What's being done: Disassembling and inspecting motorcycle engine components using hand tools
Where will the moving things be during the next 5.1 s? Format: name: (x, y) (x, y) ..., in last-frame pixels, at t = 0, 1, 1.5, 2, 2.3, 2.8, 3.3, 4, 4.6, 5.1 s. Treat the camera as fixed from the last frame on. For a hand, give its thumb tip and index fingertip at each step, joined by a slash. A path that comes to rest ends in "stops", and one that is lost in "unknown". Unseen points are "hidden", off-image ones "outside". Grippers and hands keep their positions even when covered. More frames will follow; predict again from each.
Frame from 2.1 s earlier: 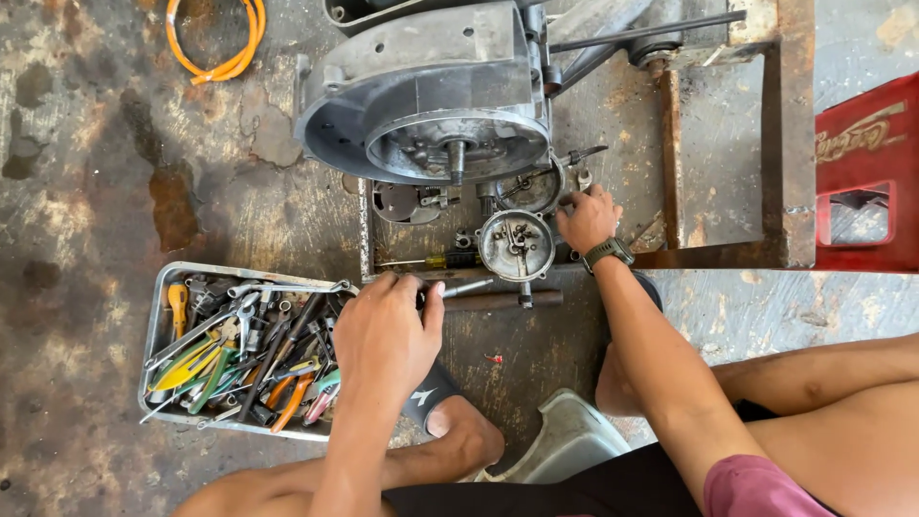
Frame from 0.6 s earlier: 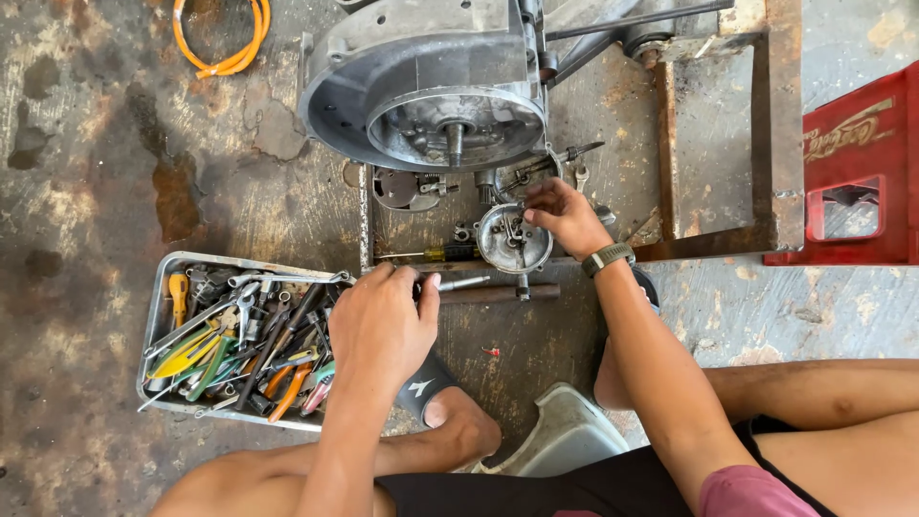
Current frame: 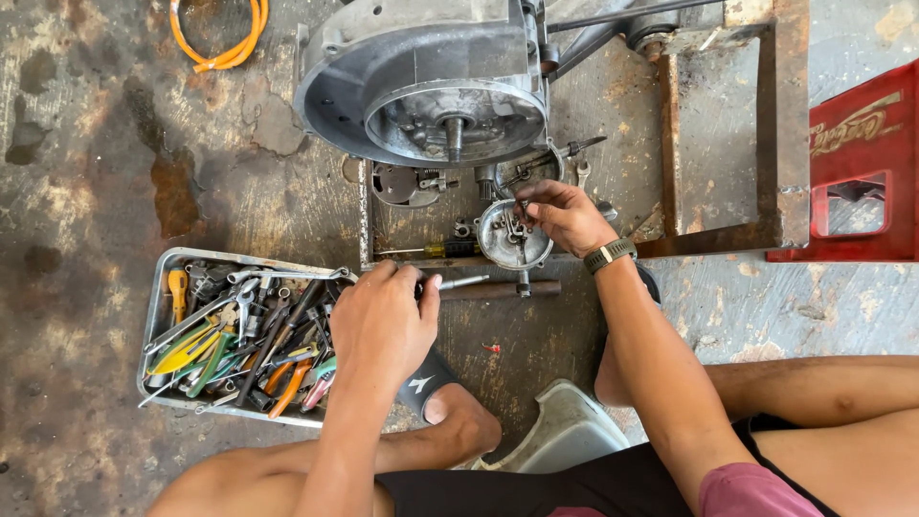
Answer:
metal socket wrench: (442, 286) (441, 286) (445, 286) (443, 287) (446, 286) (447, 284) (488, 282) (488, 260) (469, 251) (467, 247)
left hand: (431, 285)/(417, 287) (432, 285)/(416, 289) (433, 286)/(417, 291) (434, 287)/(417, 286) (435, 286)/(420, 286) (436, 283)/(422, 282) (477, 283)/(460, 284) (475, 269)/(454, 272) (460, 260)/(447, 267) (458, 256)/(447, 264)
right hand: (528, 207)/(524, 191) (524, 208)/(524, 191) (521, 202)/(525, 193) (541, 191)/(537, 180) (532, 207)/(527, 198) (537, 206)/(532, 196) (533, 209)/(532, 198) (532, 215)/(530, 211) (568, 186)/(567, 178) (547, 206)/(544, 199)

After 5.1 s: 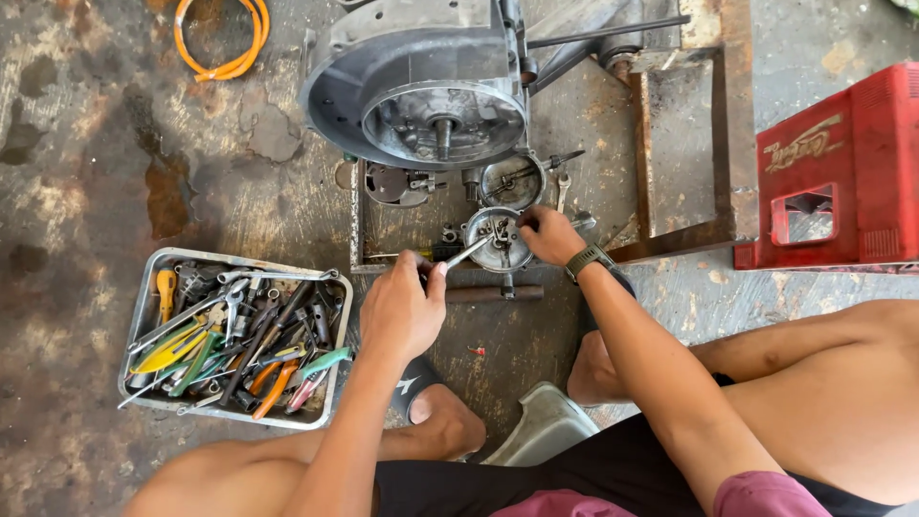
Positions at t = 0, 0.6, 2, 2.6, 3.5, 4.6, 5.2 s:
metal socket wrench: (448, 263) (450, 260) (446, 258) (446, 257) (441, 236) (432, 228) (422, 245)
small dark bolt: hidden hidden hidden hidden (460, 246) (442, 239) (438, 240)
left hand: (439, 271)/(428, 279) (441, 267)/(430, 275) (439, 267)/(436, 255) (437, 266)/(444, 256) (453, 265)/(452, 256) (436, 253)/(436, 254) (436, 249)/(439, 249)
right hand: (523, 233)/(520, 226) (518, 231)/(513, 222) (515, 235)/(514, 220) (518, 234)/(518, 219) (465, 242)/(474, 248) (453, 243)/(451, 228) (455, 248)/(448, 234)

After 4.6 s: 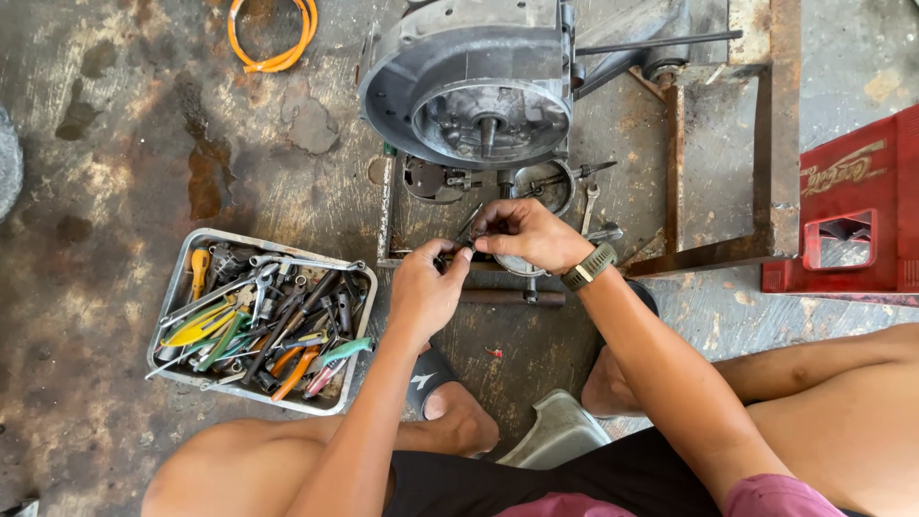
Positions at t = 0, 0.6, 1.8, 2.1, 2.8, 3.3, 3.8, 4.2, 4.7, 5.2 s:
metal socket wrench: (462, 233) (451, 248) (454, 234) (461, 240) (463, 244) (455, 240) (456, 239) (457, 241) (458, 233) (449, 232)
right hand: (481, 249)/(481, 235) (484, 254)/(478, 240) (485, 250)/(479, 242) (483, 251)/(478, 238) (521, 243)/(516, 239) (527, 262)/(525, 257) (526, 263)/(530, 256) (522, 264)/(531, 254) (488, 260)/(484, 248) (487, 254)/(479, 239)

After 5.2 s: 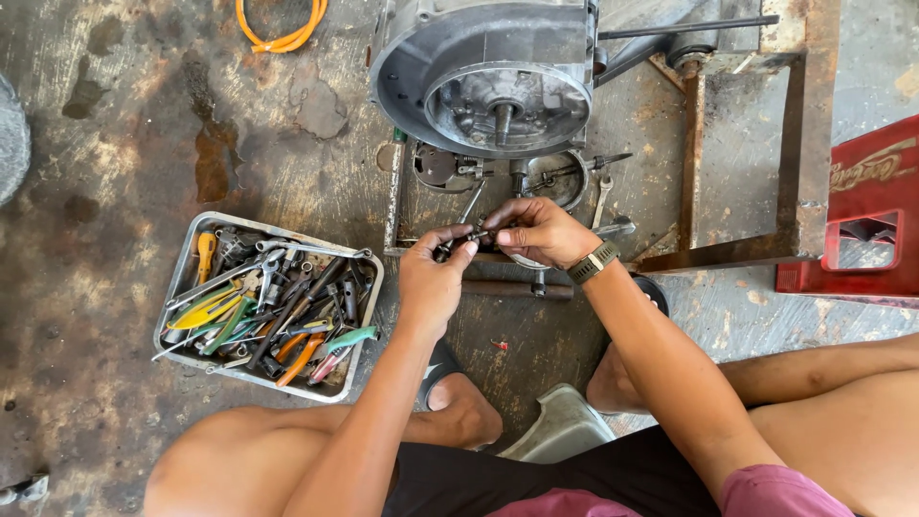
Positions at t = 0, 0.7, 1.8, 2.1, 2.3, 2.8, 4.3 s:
metal socket wrench: (462, 218) (457, 219) (459, 236) (460, 240) stops
small dark bolt: (478, 236) (475, 236) (477, 246) (473, 255) stops
left hand: (472, 248)/(467, 230) (474, 246)/(464, 230) (475, 260)/(470, 251) (471, 270)/(465, 259) (477, 273)/(469, 264) stops
right hand: (502, 241)/(494, 225) (482, 248)/(480, 230) (557, 200)/(537, 204) (553, 213)/(548, 209) (550, 226)/(546, 221) (545, 238)/(545, 224) (542, 231)/(538, 216)

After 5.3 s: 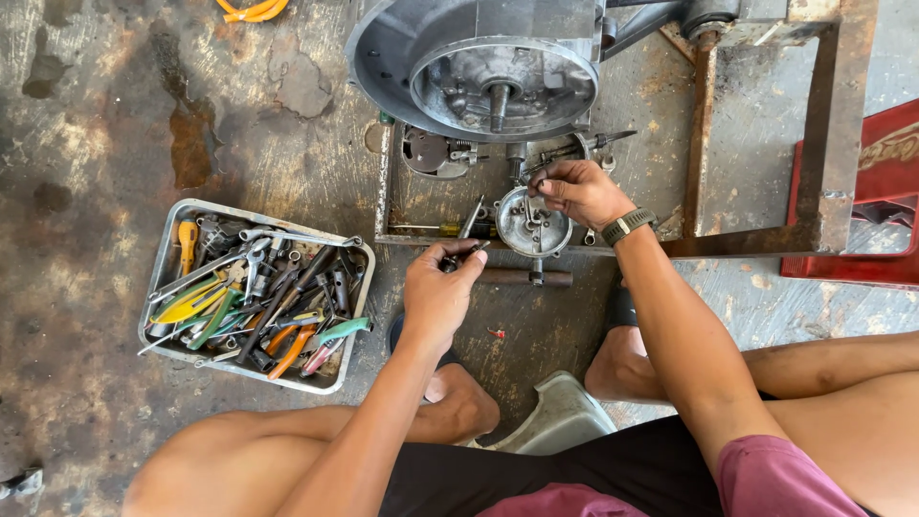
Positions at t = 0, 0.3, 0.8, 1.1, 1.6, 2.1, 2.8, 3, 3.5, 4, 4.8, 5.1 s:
metal socket wrench: (465, 230) (466, 231) (468, 230) (467, 231) (468, 231) (467, 232) (461, 232) (462, 232) (461, 231) (461, 229) (511, 236) (515, 231)
small dark bolt: (481, 246) (481, 245) (482, 246) (483, 246) (483, 246) (482, 246) (476, 246) (476, 246) (477, 245) (478, 244) (529, 255) (535, 253)
left hand: (482, 263)/(475, 253) (481, 264)/(475, 253) (482, 263)/(477, 252) (483, 263)/(476, 253) (482, 263)/(475, 253) (481, 264)/(474, 254) (475, 265)/(469, 254) (477, 265)/(470, 254) (475, 263)/(470, 252) (478, 259)/(471, 249) (532, 272)/(524, 260) (538, 262)/(530, 257)
right hand: (538, 187)/(536, 181) (543, 184)/(538, 180) (550, 202)/(550, 193) (555, 221)/(556, 212) (547, 228)/(556, 221) (547, 217)/(546, 212) (551, 218)/(549, 213) (547, 218)/(548, 212) (538, 202)/(546, 198) (533, 186)/(534, 173) (566, 235)/(562, 232) (554, 240)/(547, 237)

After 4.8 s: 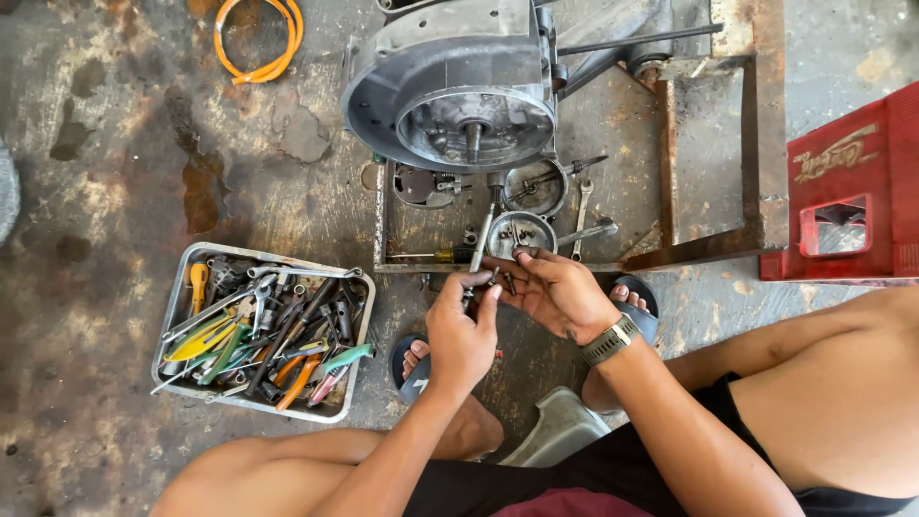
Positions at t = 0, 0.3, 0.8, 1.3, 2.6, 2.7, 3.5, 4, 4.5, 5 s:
metal socket wrench: (477, 258) (479, 254) (474, 247) (456, 250) (455, 252) (458, 251) (400, 261) (382, 259) (388, 261) (394, 257)
small dark bolt: (494, 274) (499, 271) (494, 263) (475, 261) (475, 266) (475, 265) hidden hidden hidden hidden
left hand: (498, 289)/(490, 279) (502, 279)/(494, 276) (498, 274)/(487, 268) (474, 270)/(470, 267) (468, 272)/(465, 268) (469, 274)/(466, 269) (408, 265)/(410, 268) (404, 259)/(404, 260) (414, 261)/(412, 261) (402, 268)/(409, 258)
right hand: (528, 255)/(525, 253) (521, 261)/(514, 259) (513, 256)/(508, 255) (488, 284)/(485, 272) (488, 283)/(486, 269) (494, 280)/(488, 265) (464, 231)/(463, 224) (452, 245)/(452, 233) (430, 262)/(424, 245) (459, 223)/(477, 223)

